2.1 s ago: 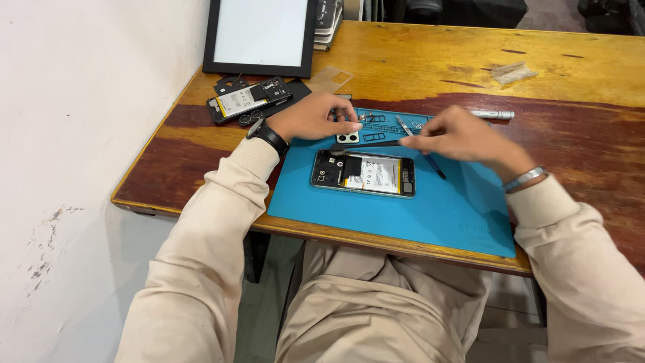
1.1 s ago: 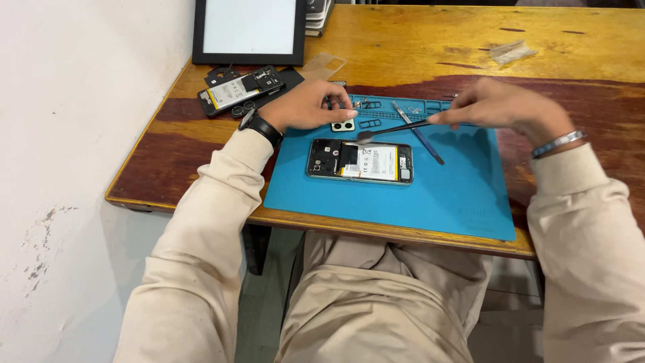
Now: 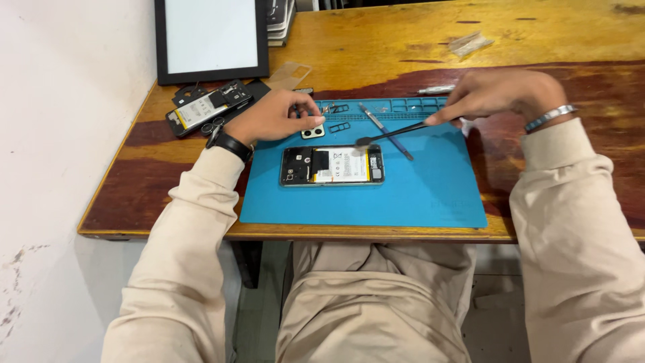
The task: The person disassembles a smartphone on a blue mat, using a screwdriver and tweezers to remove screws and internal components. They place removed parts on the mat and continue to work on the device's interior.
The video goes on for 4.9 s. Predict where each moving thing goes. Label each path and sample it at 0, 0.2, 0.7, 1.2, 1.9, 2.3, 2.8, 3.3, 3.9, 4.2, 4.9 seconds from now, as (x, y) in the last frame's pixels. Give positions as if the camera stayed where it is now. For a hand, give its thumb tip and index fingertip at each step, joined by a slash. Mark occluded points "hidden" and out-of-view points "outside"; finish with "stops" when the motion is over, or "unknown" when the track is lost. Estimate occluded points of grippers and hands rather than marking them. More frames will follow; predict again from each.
black cleaning brush: (398, 132) (410, 128) (411, 137) (413, 135) (409, 147) (411, 153) (365, 161) (338, 157) (337, 147) (317, 157) (341, 140)
right hand: (430, 128)/(459, 126) (445, 118)/(460, 116) (443, 126)/(460, 128) (449, 122)/(461, 126) (443, 133)/(462, 133) (442, 136)/(460, 140) (396, 150)/(428, 145) (356, 153)/(388, 158) (364, 141)/(401, 147) (348, 153)/(386, 157) (368, 136)/(403, 142)

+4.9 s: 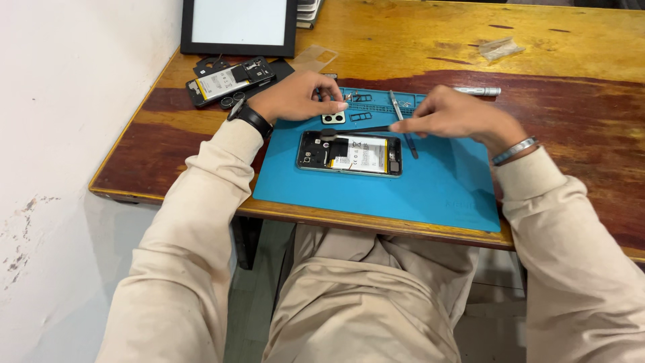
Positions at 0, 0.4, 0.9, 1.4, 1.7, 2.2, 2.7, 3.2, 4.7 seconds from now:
black cleaning brush: (365, 130) (360, 131) (378, 134) (390, 132) (416, 114) (415, 112) (414, 115) (397, 121) (370, 127)
left hand: (345, 112)/(339, 106) (344, 114)/(339, 110) (342, 134)/(342, 114) (339, 139)/(338, 114) (329, 160)/(326, 139) (333, 165)/(326, 145) (347, 138)/(339, 142) (350, 140)/(344, 138) (331, 127)/(327, 105)
right hand: (394, 130)/(427, 140) (387, 133)/(420, 143) (409, 136)/(440, 145) (422, 133)/(453, 140) (443, 115)/(474, 128) (446, 111)/(477, 122) (445, 121)/(468, 129) (428, 109)/(436, 117) (390, 129)/(430, 140)

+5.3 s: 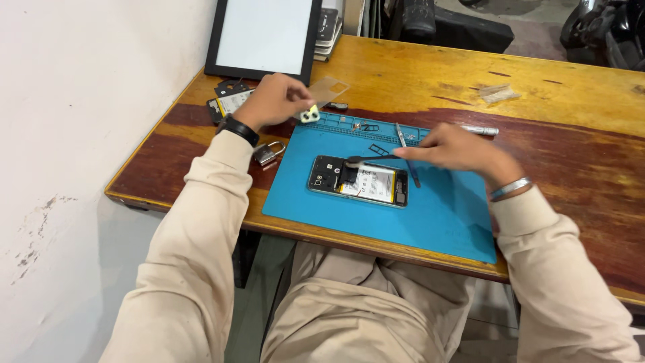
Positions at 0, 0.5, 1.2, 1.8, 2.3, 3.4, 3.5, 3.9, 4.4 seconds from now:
black cleaning brush: (384, 156) (380, 159) (354, 157) (347, 174) (353, 171) (358, 177) (378, 178) (383, 182) (412, 188)
square camera lens cover: (308, 114) (308, 130) stops
left hand: (313, 108)/(312, 103) (301, 117)/(299, 116) (321, 122)/(316, 121) stops
right hand: (401, 158)/(441, 171) (396, 157)/(440, 172) (367, 160)/(390, 171) (361, 172)/(390, 182) (370, 168)/(396, 177) (376, 177)/(406, 184) (397, 175)/(425, 183) (402, 179)/(428, 187) (432, 184)/(459, 180)

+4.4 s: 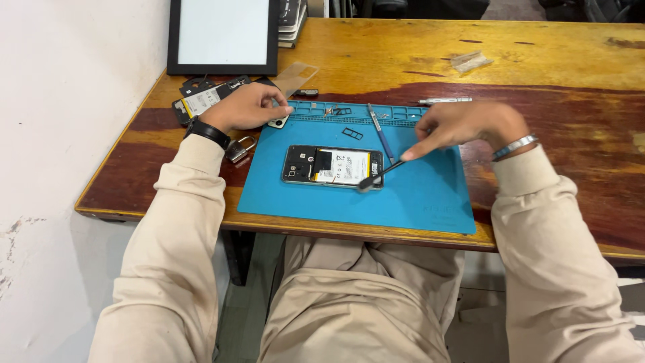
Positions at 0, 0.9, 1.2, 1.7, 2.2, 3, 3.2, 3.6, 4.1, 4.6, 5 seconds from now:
black cleaning brush: (391, 167) (401, 142) (392, 164) (338, 143) (321, 146) (394, 137) (427, 148) (419, 150) stops
silver precision screwdriver: (444, 101) (444, 101) (444, 101) (444, 101) (444, 101) (444, 101) (444, 101) (444, 101) (437, 96) (397, 118) (387, 127)
left hand: (290, 112)/(284, 111) (287, 112)/(282, 112) (287, 113)/(282, 111) (290, 114)/(284, 111) (293, 118)/(288, 115) (282, 100)/(286, 102) (271, 86)/(272, 87) (220, 51)/(225, 54) (243, 58)/(241, 62) (272, 76)/(270, 80) (277, 86)/(275, 86)
right hand: (408, 161)/(436, 154) (416, 140)/(446, 135) (409, 156)/(434, 147) (364, 143)/(396, 143) (349, 145)/(383, 147) (394, 127)/(427, 134) (427, 117)/(450, 119) (454, 83)/(465, 83) (456, 93)/(459, 89) (408, 116)/(407, 112) (400, 134)/(395, 129)

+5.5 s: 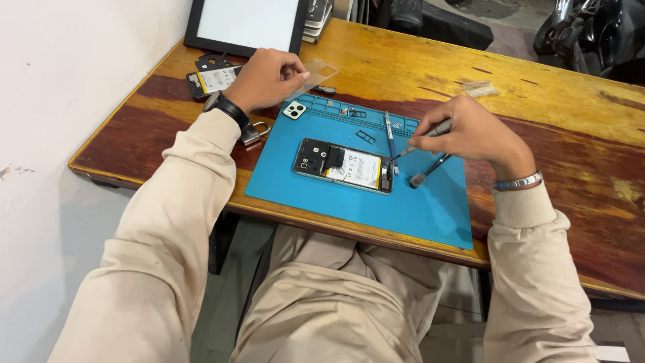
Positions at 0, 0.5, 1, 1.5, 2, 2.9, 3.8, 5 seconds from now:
silver precision screwdriver: (424, 138) (404, 140) (405, 132) (411, 135) (404, 142) (401, 134) (401, 130) (415, 129)
left hand: (305, 76)/(301, 76) (304, 80)/(303, 77) (309, 81)/(305, 79) (307, 83)/(303, 84) (307, 85)/(304, 84) (318, 92)/(315, 90) (320, 94)/(318, 93) (326, 110)/(322, 103)
right hand: (417, 145)/(415, 140) (397, 120)/(419, 114) (387, 141)/(403, 127) (389, 152)/(403, 135) (391, 135)/(416, 121) (387, 146)/(397, 120) (395, 140)/(392, 102) (400, 121)/(393, 108)

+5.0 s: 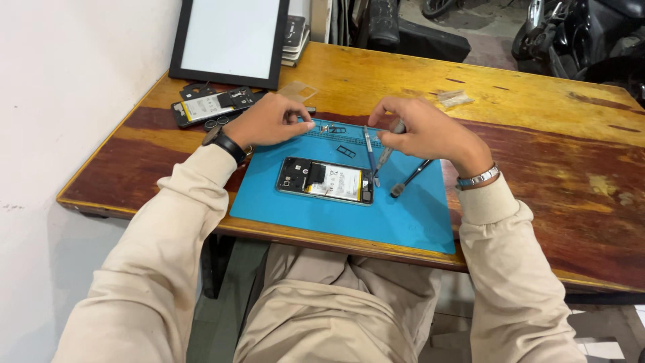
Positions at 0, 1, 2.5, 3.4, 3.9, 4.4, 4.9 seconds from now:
right hand: (382, 136)/(375, 124) (360, 139)/(363, 138) (372, 161)/(358, 124) (379, 167)/(375, 132) (369, 132)/(394, 131) (376, 140)/(386, 135) (377, 161)/(381, 134)

